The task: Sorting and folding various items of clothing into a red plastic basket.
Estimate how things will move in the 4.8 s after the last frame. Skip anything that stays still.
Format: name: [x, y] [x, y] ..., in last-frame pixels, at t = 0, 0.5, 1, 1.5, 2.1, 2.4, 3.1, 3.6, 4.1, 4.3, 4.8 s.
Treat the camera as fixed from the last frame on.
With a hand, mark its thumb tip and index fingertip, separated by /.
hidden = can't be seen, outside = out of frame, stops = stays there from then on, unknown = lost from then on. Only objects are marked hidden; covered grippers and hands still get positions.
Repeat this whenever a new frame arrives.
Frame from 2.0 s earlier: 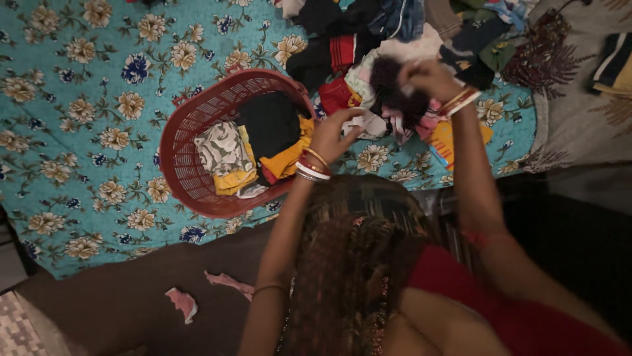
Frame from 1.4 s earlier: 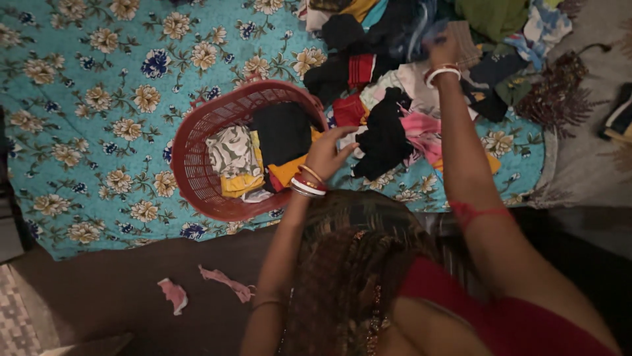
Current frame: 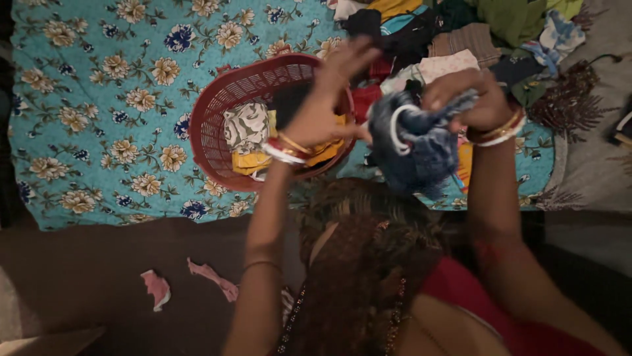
blue denim shorts: [417, 143] [401, 107] [412, 88] [384, 92] [309, 124] [279, 123] [286, 136] [262, 127] stops
black pants with red cuffs: [385, 57] [385, 57] [385, 57] [385, 57] [385, 57] [385, 57] [385, 57] [385, 57] [363, 11] outside [362, 38]
left hand: [376, 130]/[372, 53] [371, 122]/[405, 108] [382, 110]/[386, 80] [385, 106]/[377, 68] [277, 89]/[258, 62] [246, 115]/[236, 107] [297, 145]/[294, 139] [308, 119]/[304, 108] [338, 110]/[339, 99] [332, 78]/[350, 79] [330, 88]/[345, 25]
right hand: [454, 133]/[437, 109] [417, 75]/[422, 46] [426, 74]/[458, 52] [382, 124]/[386, 116] [378, 125]/[365, 104] [325, 83]/[317, 69] [309, 152]/[323, 139] [387, 71]/[382, 70] [393, 29]/[393, 26] [417, 72]/[410, 46] [388, 92]/[390, 66]

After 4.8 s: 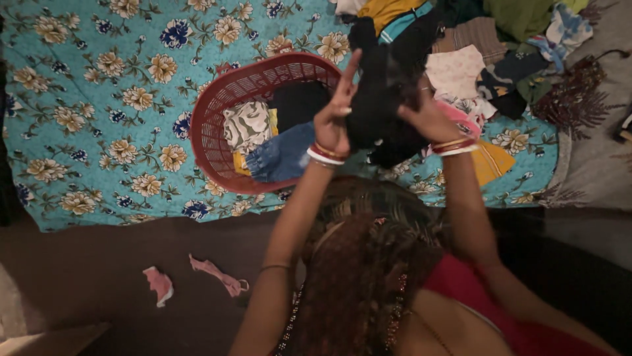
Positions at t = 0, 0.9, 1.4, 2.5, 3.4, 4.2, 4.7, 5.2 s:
black pants with red cuffs: [387, 91] [425, 92] [463, 83] [411, 89] [377, 101] [298, 107] [292, 100] [297, 112]
black garment with teal stripe: [403, 30] [403, 30] [403, 30] [403, 30] [403, 30] [403, 30] [403, 30] [380, 44]
left hand: [343, 116]/[358, 52] [387, 92]/[409, 41] [412, 92]/[448, 68] [380, 136]/[367, 43] [348, 101]/[349, 90] [305, 114]/[262, 76] [323, 128]/[300, 98] [305, 114]/[280, 91]
right hand: [397, 112]/[399, 85] [460, 73]/[486, 47] [483, 60]/[495, 43] [438, 71]/[437, 57] [395, 122]/[433, 29] [321, 85]/[326, 54] [309, 121]/[303, 101] [400, 23]/[405, 15]

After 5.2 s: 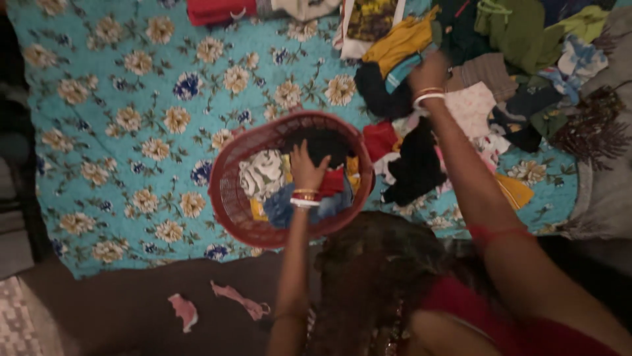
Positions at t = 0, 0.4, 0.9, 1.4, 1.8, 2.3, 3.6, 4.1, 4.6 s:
black garment with teal stripe: [397, 84] [393, 84] [408, 135] [410, 159] [421, 147] [424, 135] [418, 140] [383, 160] [347, 161]
left hand: [329, 159]/[303, 139] [347, 142]/[330, 124] [408, 155]/[400, 129] [377, 162]/[372, 148] [391, 175]/[400, 137] [374, 147]/[386, 126] [392, 218]/[394, 155] [377, 188]/[380, 162] [334, 174]/[320, 162]
right hand: [414, 62]/[419, 55] [408, 81]/[416, 69] [423, 160]/[425, 143] [462, 169]/[481, 144] [468, 111]/[475, 102] [476, 119]/[488, 95] [455, 129]/[465, 106] [411, 125]/[390, 109] [365, 158]/[358, 139]

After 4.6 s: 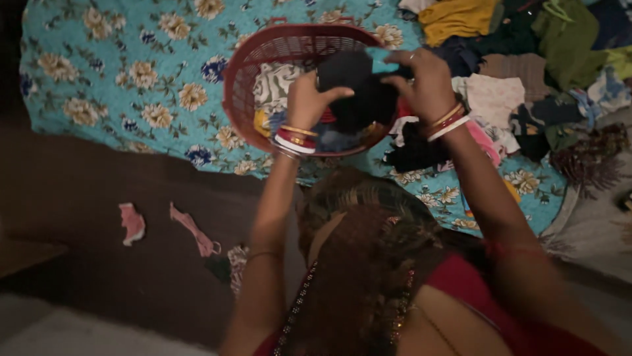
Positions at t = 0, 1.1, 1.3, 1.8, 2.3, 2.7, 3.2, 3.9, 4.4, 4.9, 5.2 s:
black garment with teal stripe: [360, 89] [273, 85] [277, 86] [296, 78] stops
mustard yellow garment: [457, 20] [457, 20] [457, 20] [457, 20] [457, 20] [457, 20] [498, 7] [308, 64] [322, 125] [320, 136] [343, 119]
left hand: [347, 90]/[336, 75] [273, 111]/[257, 91] [266, 111]/[259, 91] [354, 99]/[355, 67] [449, 62]/[452, 35] [454, 50]/[456, 26] [484, 33]/outside [329, 105]/[334, 74] [317, 129]/[312, 126] [342, 114]/[337, 112] [449, 121]/[452, 116]
right hand: [385, 82]/[387, 58] [266, 116]/[251, 90] [279, 124]/[269, 100] [346, 127]/[344, 112] [444, 63]/[447, 46] [432, 38]/[443, 21] [537, 10]/outside [373, 52]/[355, 59] [347, 138]/[330, 138] [353, 155]/[346, 141] [457, 136]/[457, 132]

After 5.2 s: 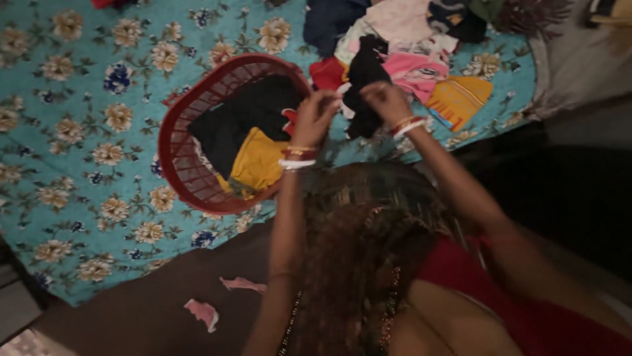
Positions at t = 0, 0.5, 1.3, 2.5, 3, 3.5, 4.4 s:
brown striped garment: outside outside [415, 38] [279, 106] [286, 104] [289, 94] [281, 92]
pale pink dotted garment: [400, 20] outside [461, 3] [300, 115] [307, 85] [308, 72] [298, 71]
left hand: [337, 103]/[338, 96] [384, 72]/[381, 63] [409, 31]/outside [293, 119]/[271, 90] [312, 100]/[290, 82] [310, 90]/[293, 67] [309, 98]/[285, 75]
right hand: [366, 97]/[365, 93] [389, 35]/[390, 25] outside [313, 110]/[307, 100] [317, 110]/[293, 89] [323, 108]/[312, 89] [322, 108]/[290, 78]

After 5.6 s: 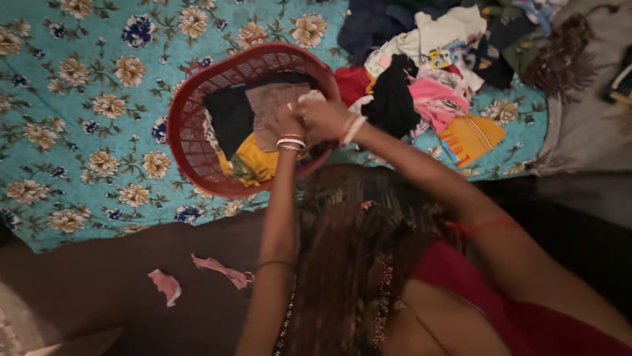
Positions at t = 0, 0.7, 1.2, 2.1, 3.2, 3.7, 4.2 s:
pale pink dotted garment: [311, 102] [295, 143] stops
white cartoon-print shirt: [452, 34] [446, 28] [386, 82] [382, 74] [344, 49] [352, 101] [360, 97]
left hand: [313, 123]/[303, 94] [368, 107]/[369, 86] [345, 68]/[325, 24] [345, 100]/[348, 72] [351, 64]/[334, 18] [327, 88]/[321, 22] [339, 85]/[344, 74]
right hand: [304, 138]/[294, 116] [424, 45]/[431, 33] [435, 64]/[421, 33] [419, 30]/[407, 14] [345, 112]/[346, 107] [382, 82]/[383, 74] [390, 56]/[364, 60]

